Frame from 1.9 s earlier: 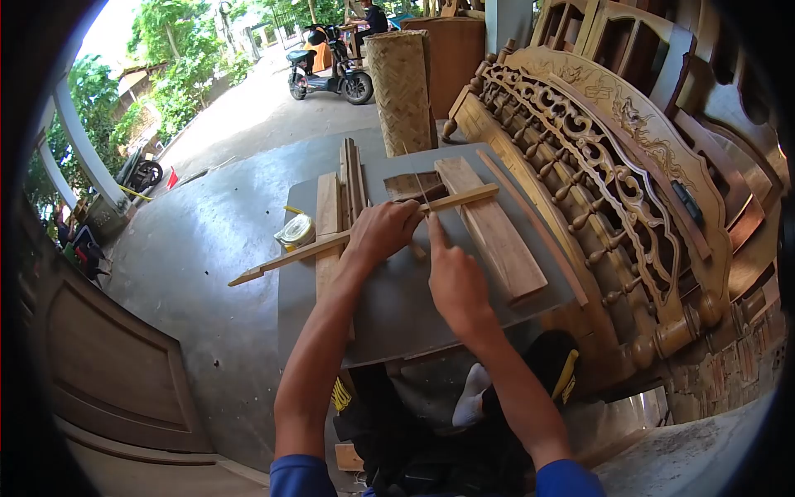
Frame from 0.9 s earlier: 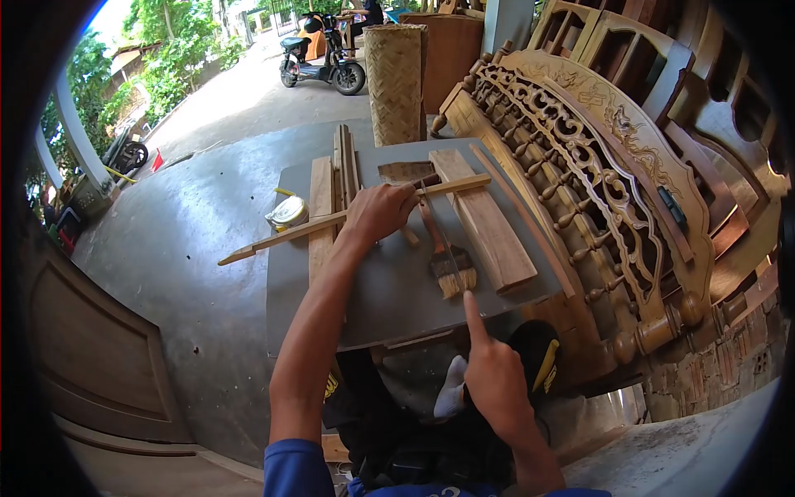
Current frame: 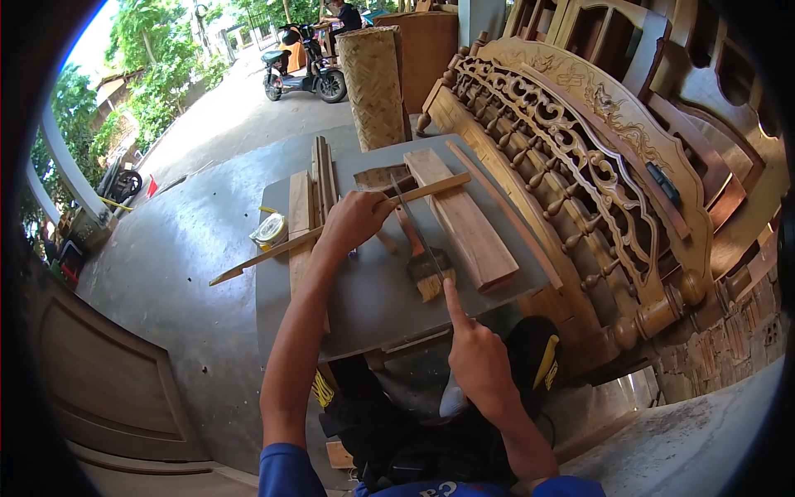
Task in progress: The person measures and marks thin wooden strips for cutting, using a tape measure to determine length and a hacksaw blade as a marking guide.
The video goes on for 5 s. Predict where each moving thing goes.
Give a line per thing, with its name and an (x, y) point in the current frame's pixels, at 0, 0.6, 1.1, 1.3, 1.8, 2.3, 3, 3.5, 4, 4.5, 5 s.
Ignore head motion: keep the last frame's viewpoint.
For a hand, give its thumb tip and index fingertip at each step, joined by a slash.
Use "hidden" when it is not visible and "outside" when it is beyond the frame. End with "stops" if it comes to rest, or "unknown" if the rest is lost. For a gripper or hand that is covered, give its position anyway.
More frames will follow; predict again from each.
hacksaw blade: (416, 226) (400, 198) (400, 185) (392, 175) (417, 230) (394, 175) (409, 222) (413, 226) (412, 224) (410, 209) (385, 150)
left hand: (391, 203)/(383, 206) (392, 209)/(380, 216) (404, 215)/(393, 223) (401, 207)/(388, 216) (395, 205)/(387, 211) (401, 215)/(393, 222) (397, 203)/(384, 212) (393, 204)/(384, 209) (391, 196)/(385, 200) (404, 205)/(389, 211) (405, 210)/(392, 215)
right hand: (462, 338)/(455, 280) (446, 297)/(437, 241) (437, 280)/(429, 226) (431, 271)/(425, 218) (472, 349)/(463, 285) (423, 258)/(419, 210) (457, 337)/(448, 277) (460, 337)/(452, 279) (463, 323)/(452, 268) (445, 310)/(439, 254) (411, 220)/(416, 178)

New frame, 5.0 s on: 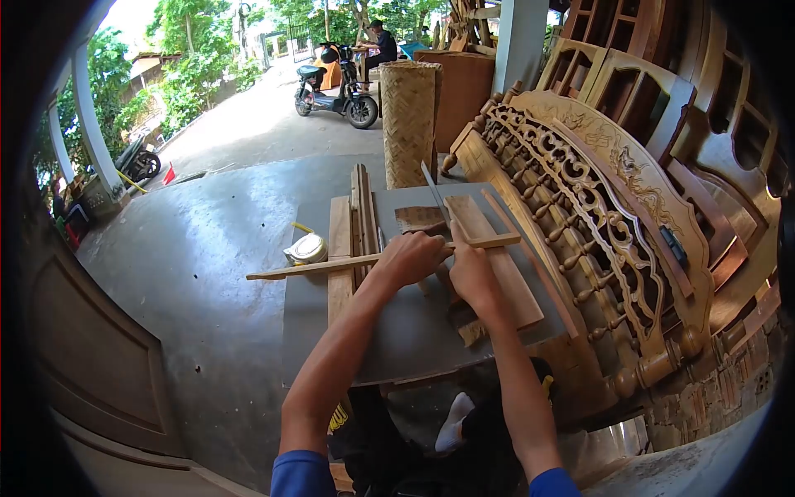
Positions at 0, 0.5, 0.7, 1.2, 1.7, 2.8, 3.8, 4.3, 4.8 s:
hacksaw blade: (436, 193) (473, 219) (466, 223) (444, 206) (472, 307) (459, 247) (459, 245) (466, 268) (462, 254)
right hand: (452, 263)/(461, 224) (492, 300)/(497, 260) (483, 300)/(488, 261) (457, 282)/(463, 241) (502, 422)/(506, 368) (474, 329)/(477, 280) (473, 322)/(476, 275) (479, 347)/(484, 309) (480, 338)/(485, 289)

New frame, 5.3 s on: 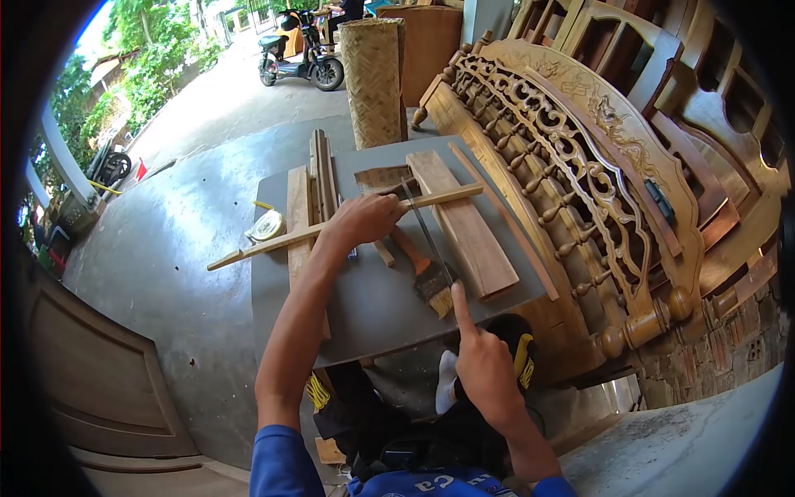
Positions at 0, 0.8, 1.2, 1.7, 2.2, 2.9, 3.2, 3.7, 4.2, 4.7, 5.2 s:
hacksaw blade: (427, 235) (407, 192) (403, 200) (426, 213) (400, 205) (418, 214) (418, 216) (441, 195) (430, 241) (420, 217) (426, 152)
left hand: (407, 210)/(389, 215) (402, 214)/(392, 217) (393, 210)/(380, 215) (414, 225)/(405, 222) (397, 214)/(389, 221) (406, 211)/(402, 211) (409, 213)/(402, 217) (402, 212)/(397, 216) (403, 211)/(395, 218) (406, 218)/(397, 220) (400, 213)/(394, 213)
right hand: (470, 347)/(463, 286) (434, 290)/(435, 237) (435, 298)/(432, 244) (446, 313)/(445, 254) (437, 303)/(430, 246) (448, 314)/(445, 256) (446, 316)/(444, 261) (467, 325)/(469, 269) (467, 357)/(463, 305) (447, 320)/(448, 265) (448, 278)/(453, 219)

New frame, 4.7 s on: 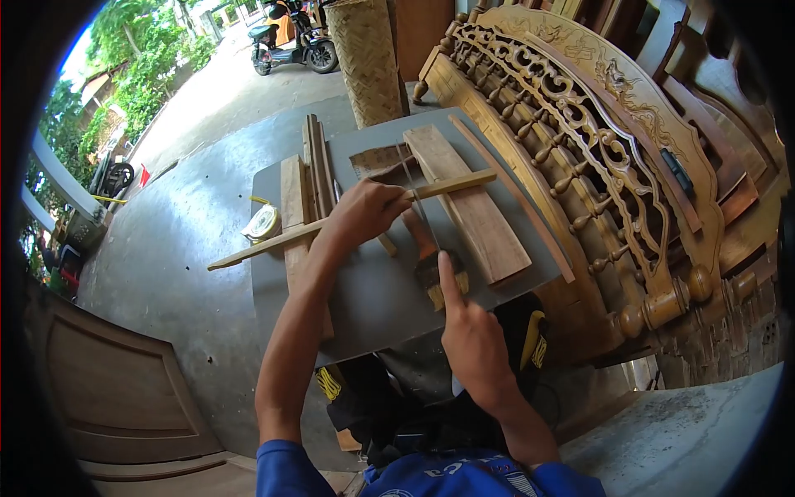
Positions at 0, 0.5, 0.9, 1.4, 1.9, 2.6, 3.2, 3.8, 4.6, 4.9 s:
long thin wooden strip: (323, 224) (312, 235) (311, 236) (309, 241) (303, 240) (313, 237) (331, 228) (311, 239) (306, 232) (317, 230)
hacksaw blade: (417, 201) (417, 129) (453, 217) (435, 231) (433, 243) (404, 180) (398, 156) (439, 223) (428, 220) (412, 190)
right hand: (453, 311)/(452, 252) (453, 265)/(454, 201) (488, 334)/(487, 281) (485, 352)/(480, 302) (484, 366)/(475, 315) (449, 288)/(443, 230) (443, 254)/(436, 197) (488, 341)/(483, 292) (475, 344)/(466, 288) (463, 303)/(454, 240)

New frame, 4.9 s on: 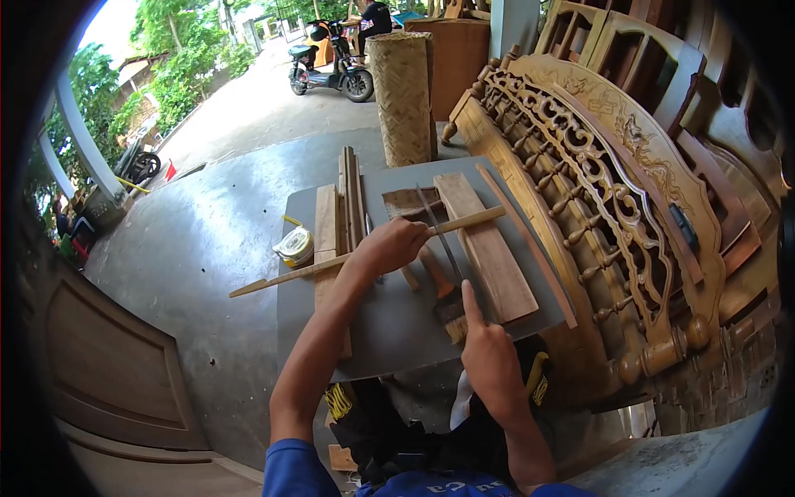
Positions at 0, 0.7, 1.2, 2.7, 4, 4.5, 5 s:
long thin wooden strip: (348, 258) (360, 287) (360, 287) (394, 279) (422, 283) (420, 285) hidden
hacksaw blade: (440, 234) (402, 199) (388, 229) (413, 234) stops
yellow tape measure: (294, 246) (294, 246) (296, 242) (576, 247) (590, 253) stops
left hand: (429, 236)/(419, 239) (376, 235)/(374, 222) (299, 257)/(286, 242) (238, 281)/(241, 277) (244, 282)/(248, 282) stops
right hand: (474, 338)/(473, 282) (462, 224)/(465, 211) (462, 254)/(448, 225) (578, 259)/(582, 225) (580, 275)/(581, 236) stops

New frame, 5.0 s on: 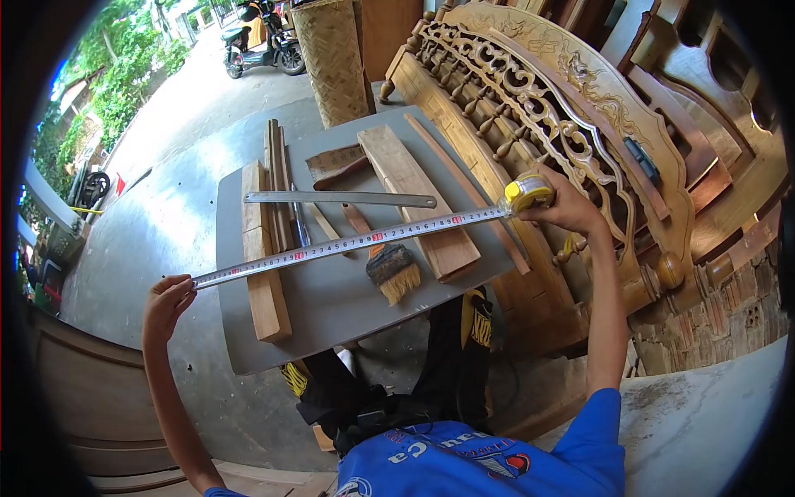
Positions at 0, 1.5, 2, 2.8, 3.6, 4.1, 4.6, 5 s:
long thin wooden strip: hidden (341, 249) (341, 249) (448, 180) (412, 152) (349, 148) (357, 158) (374, 189)
yellow tape measure: (529, 194) (423, 326) (435, 358) (525, 278) (436, 200) (418, 229) (423, 243) (404, 226)
left hand: (185, 282)/(188, 279) (226, 231)/(215, 232) (392, 248)/(381, 244) (486, 186)/(472, 198) (397, 144)/(395, 171) (338, 144)/(345, 167) (342, 154)/(341, 179) (369, 183)/(362, 200)
right hand: (521, 220)/(523, 179) (425, 352)/(418, 294) (442, 374)/(413, 323) (523, 271)/(516, 240) (417, 221)/(446, 139) (402, 246)/(403, 186) (400, 249)/(404, 205) (383, 248)/(392, 185)

